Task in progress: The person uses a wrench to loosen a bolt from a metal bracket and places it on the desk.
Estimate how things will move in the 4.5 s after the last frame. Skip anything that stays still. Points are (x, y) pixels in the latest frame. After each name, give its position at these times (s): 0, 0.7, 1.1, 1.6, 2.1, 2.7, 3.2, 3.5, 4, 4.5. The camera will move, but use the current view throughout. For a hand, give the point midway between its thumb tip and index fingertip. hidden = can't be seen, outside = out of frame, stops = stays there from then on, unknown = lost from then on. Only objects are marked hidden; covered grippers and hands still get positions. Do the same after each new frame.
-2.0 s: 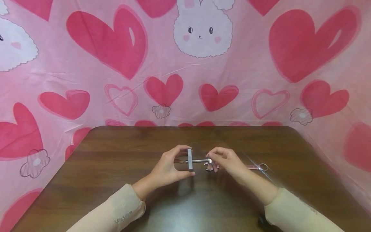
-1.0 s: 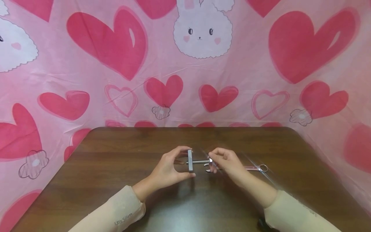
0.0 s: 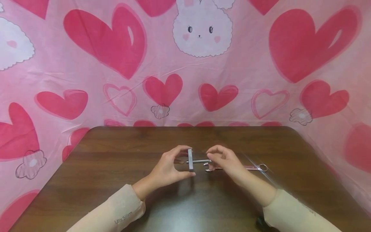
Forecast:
gray metal bracket: (191, 160) (189, 160) (188, 159) (188, 159) (188, 156) (189, 157) (187, 152) stops
silver hex bolt: (199, 161) (199, 160) (197, 159) (198, 160) (197, 158) (199, 158) (197, 153) stops
left hand: (193, 163) (192, 163) (191, 162) (191, 162) (191, 160) (192, 160) (190, 156) stops

